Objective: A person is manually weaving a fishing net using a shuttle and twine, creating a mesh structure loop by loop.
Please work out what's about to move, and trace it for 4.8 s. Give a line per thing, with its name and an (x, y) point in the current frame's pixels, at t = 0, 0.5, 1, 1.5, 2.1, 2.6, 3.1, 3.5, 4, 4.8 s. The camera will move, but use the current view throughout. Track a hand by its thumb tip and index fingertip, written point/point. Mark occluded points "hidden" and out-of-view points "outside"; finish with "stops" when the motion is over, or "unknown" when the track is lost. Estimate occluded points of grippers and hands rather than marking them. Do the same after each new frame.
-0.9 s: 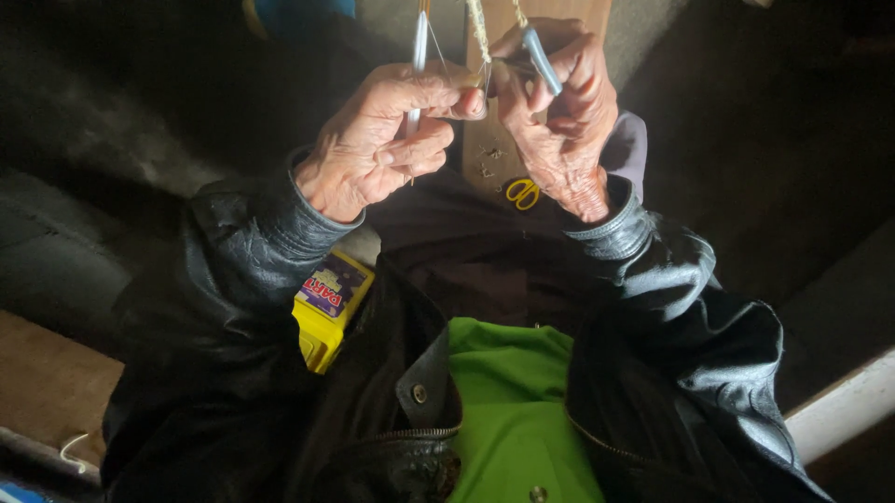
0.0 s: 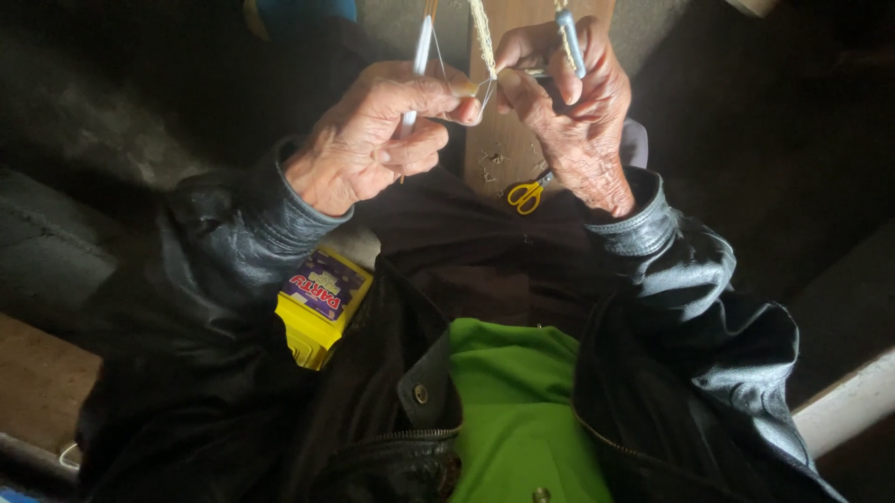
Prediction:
netting shuttle wound with white twine: (420, 63) (430, 103) (461, 142) (500, 174) (480, 164) (444, 176) (428, 165) (423, 97) (519, 67) (584, 45)
fishing net edge with metal sinkers: (520, 56) (530, 57) (533, 59) (541, 63) (561, 42) (580, 30) (587, 22) (592, 34) (585, 61) (555, 26)
left hand: (457, 101)/(472, 110) (466, 127)/(474, 122) (487, 162)/(501, 161) (525, 182)/(535, 187) (510, 172)/(520, 176) (469, 183)/(483, 180) (450, 169)/(466, 166) (420, 97)/(444, 86) (519, 76)/(525, 50) (569, 55)/(576, 5)
right hand: (511, 76)/(567, 88) (515, 70)/(574, 87) (518, 67)/(573, 88) (522, 71)/(580, 97) (537, 67)/(576, 89) (563, 79)/(577, 46) (563, 74)/(596, 74) (592, 70)/(603, 73) (601, 86)/(590, 117) (567, 89)/(551, 113)

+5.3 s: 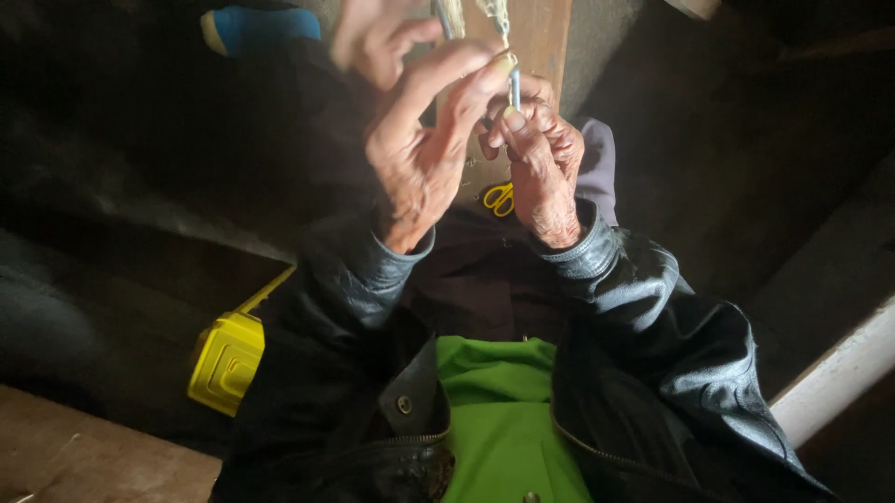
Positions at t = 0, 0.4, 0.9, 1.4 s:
netting shuttle wound with white twine: (438, 105) (350, 137) (448, 154) (484, 179)
fishing net edge with metal sinkers: (501, 59) (502, 79) (509, 92) (510, 91)
left hand: (492, 96)/(486, 59) (326, 141)/(327, 125) (406, 106)/(413, 100) (464, 145)/(473, 145)
right hand: (511, 116)/(496, 136) (517, 113)/(496, 144) (518, 131)/(504, 148) (521, 136)/(511, 146)

